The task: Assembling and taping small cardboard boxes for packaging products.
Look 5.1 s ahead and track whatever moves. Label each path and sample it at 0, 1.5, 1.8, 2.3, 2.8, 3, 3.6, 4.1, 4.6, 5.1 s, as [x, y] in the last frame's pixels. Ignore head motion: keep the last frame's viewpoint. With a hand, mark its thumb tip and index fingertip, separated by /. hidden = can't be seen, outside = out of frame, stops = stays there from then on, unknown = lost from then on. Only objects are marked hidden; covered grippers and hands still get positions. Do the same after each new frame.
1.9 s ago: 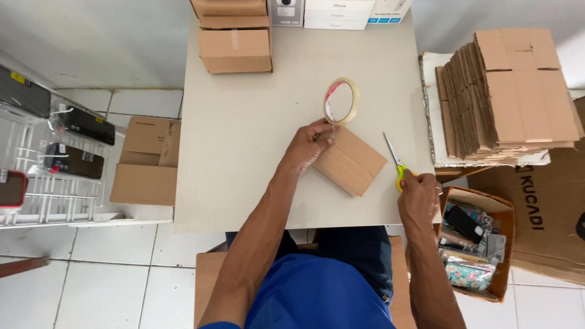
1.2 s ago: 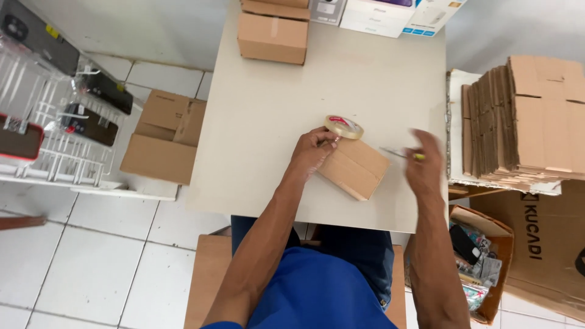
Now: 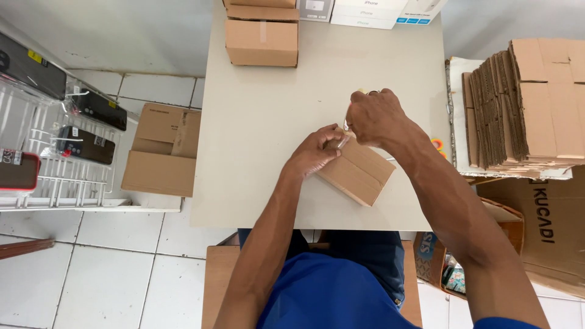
roll of clear tape: [356, 108] [351, 106] [351, 106] [351, 106] [351, 106] [351, 106] [351, 106] [351, 106] [340, 99] [379, 80]
yellow-green and orange scissors: [431, 149] [419, 152] [423, 139] [391, 151] [381, 150] [381, 151] [400, 146] [405, 131] stops
right hand: [363, 118]/[364, 129] [432, 166]/[431, 150] [431, 157]/[426, 142] [414, 163]/[397, 151] [403, 160]/[389, 149] [404, 162]/[389, 150] [414, 155]/[399, 145] [391, 118]/[403, 104] [341, 112]/[348, 104] [362, 105]/[377, 100]

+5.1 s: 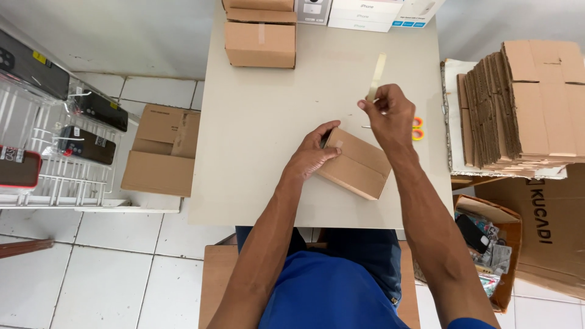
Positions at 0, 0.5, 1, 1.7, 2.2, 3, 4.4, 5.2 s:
small brown cardboard box: [355, 164] [358, 164] [363, 165] [371, 162] [361, 160] [342, 147] [322, 147] [321, 145]
roll of clear tape: [376, 79] [428, 126] [448, 136] [472, 150] [467, 160] [430, 163] [399, 167] [399, 167]
left hand: [344, 158]/[341, 126] [343, 150]/[343, 129] [337, 119]/[342, 129] [372, 199]/[390, 144] [349, 187]/[385, 146] [336, 154]/[344, 126] [297, 124]/[299, 119] [323, 133]/[298, 107]
right hand: [360, 103]/[374, 98] [408, 149]/[424, 147] [425, 155]/[442, 153] [444, 169]/[462, 168] [443, 177]/[458, 176] [439, 176]/[440, 174] [331, 140]/[345, 128] [366, 151]/[364, 145]

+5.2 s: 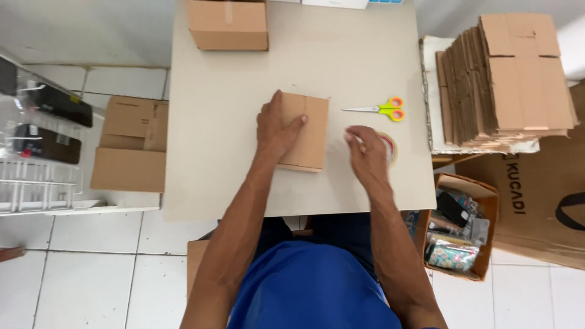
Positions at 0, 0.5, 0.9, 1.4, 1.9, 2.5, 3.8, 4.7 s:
small brown cardboard box: [302, 132] [311, 133] stops
roll of clear tape: [384, 148] [382, 149] [369, 136] [345, 111] [344, 108] [340, 106] [344, 109] [341, 111]
left hand: [303, 119]/[276, 92] [313, 123]/[291, 92] [313, 120]/[314, 103] [308, 112]/[318, 106] [306, 101]/[314, 101] [318, 107]/[317, 107] [329, 121]/[327, 106] [326, 113]/[321, 100]
right hand: [348, 135]/[346, 130] [387, 170]/[379, 166] [384, 149]/[378, 144] [360, 111]/[354, 109] [359, 102]/[350, 100] [350, 98]/[339, 97] [360, 103]/[348, 102] [355, 118]/[344, 112]

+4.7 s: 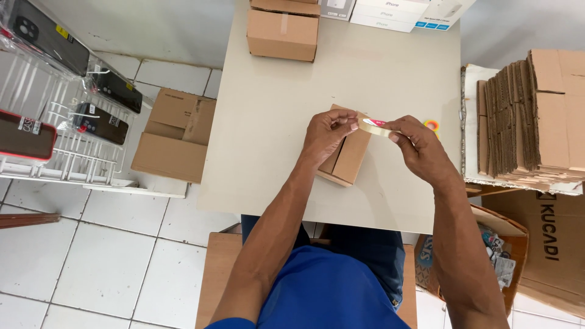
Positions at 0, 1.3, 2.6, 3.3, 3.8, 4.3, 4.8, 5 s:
small brown cardboard box: [344, 147] [349, 149] [347, 149] [350, 150] [350, 149] [348, 148] [354, 153] [354, 155]
left hand: [361, 126]/[358, 113] [354, 119]/[354, 119] [346, 117]/[347, 116] [345, 116]/[346, 119] [349, 117]/[346, 126] [359, 120]/[355, 114] [368, 131]/[362, 122] [364, 131]/[354, 121]
right hand: [390, 134]/[381, 127] [383, 126]/[378, 120] [372, 121]/[366, 118] [368, 121]/[359, 117] [366, 124]/[362, 119] [369, 127]/[370, 123] [368, 127]/[375, 126] [369, 115]/[376, 115]

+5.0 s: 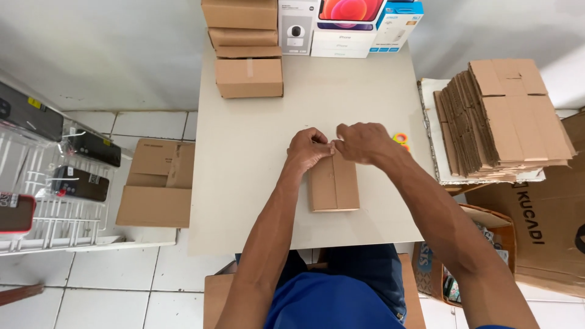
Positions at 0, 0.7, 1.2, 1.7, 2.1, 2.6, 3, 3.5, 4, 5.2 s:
small brown cardboard box: [332, 178] [334, 183] [334, 185] [338, 192] [349, 192] [353, 189] [356, 188] stops
roll of clear tape: hidden [353, 146] [363, 141] [364, 141] [358, 144] [358, 141] [355, 139] [343, 133] stops
yellow-green and orange scissors: [396, 142] [396, 142] [396, 142] [396, 142] [396, 142] [396, 142] [396, 142] [396, 142] [394, 138] [377, 164]
left hand: [337, 154]/[326, 146] [329, 162]/[337, 151] [331, 163]/[345, 151] [332, 171]/[349, 163] [334, 175]/[344, 162] [337, 175]/[338, 161] [338, 176]/[350, 159] [339, 177]/[351, 155] [341, 179]/[350, 155] [342, 180]/[349, 156]
right hand: [338, 140]/[345, 138] [360, 148]/[354, 147] [364, 149]/[358, 148] [368, 151]/[363, 152] [367, 152]/[364, 156] [366, 149]/[362, 152] [362, 146]/[360, 149] [390, 135]/[383, 125] [402, 156]/[401, 151] [397, 167]/[390, 155]

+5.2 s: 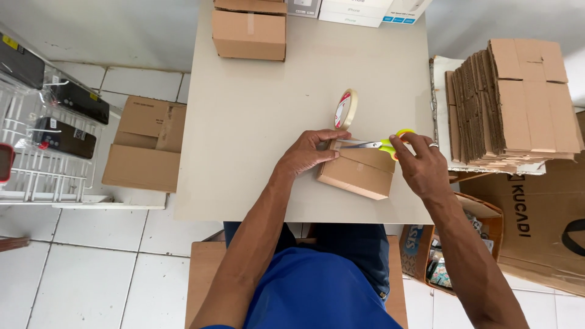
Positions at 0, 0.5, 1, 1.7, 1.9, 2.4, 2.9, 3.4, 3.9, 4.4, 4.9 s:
small brown cardboard box: [356, 170] [357, 169] [357, 169] [354, 169] [354, 169] [352, 169] [355, 173] [359, 176] [352, 156] [280, 110] [237, 105]
roll of clear tape: [346, 110] [346, 110] [346, 110] [346, 110] [346, 110] [336, 105] [389, 97] [443, 142] [435, 165] [398, 174] [392, 174]
yellow-green and orange scissors: [378, 145] [375, 146] [402, 133] [390, 134] stops
left hand: [340, 159]/[350, 134] [339, 161]/[349, 136] [338, 164]/[348, 135] [338, 165]/[348, 134] [337, 164]/[348, 133] [336, 164]/[346, 132] [336, 159]/[338, 132] [332, 205]/[348, 149] [328, 183]/[329, 136] [275, 143]/[248, 105] [233, 137]/[208, 96]
right hand: [399, 150]/[393, 138] [396, 150]/[387, 140] [416, 146]/[419, 140] [336, 153]/[339, 140] [345, 143]/[340, 135] [339, 104]/[345, 93] [398, 100]/[406, 87] [454, 154]/[462, 136] [423, 183]/[438, 169] [396, 192]/[393, 187] [395, 193]/[391, 186]

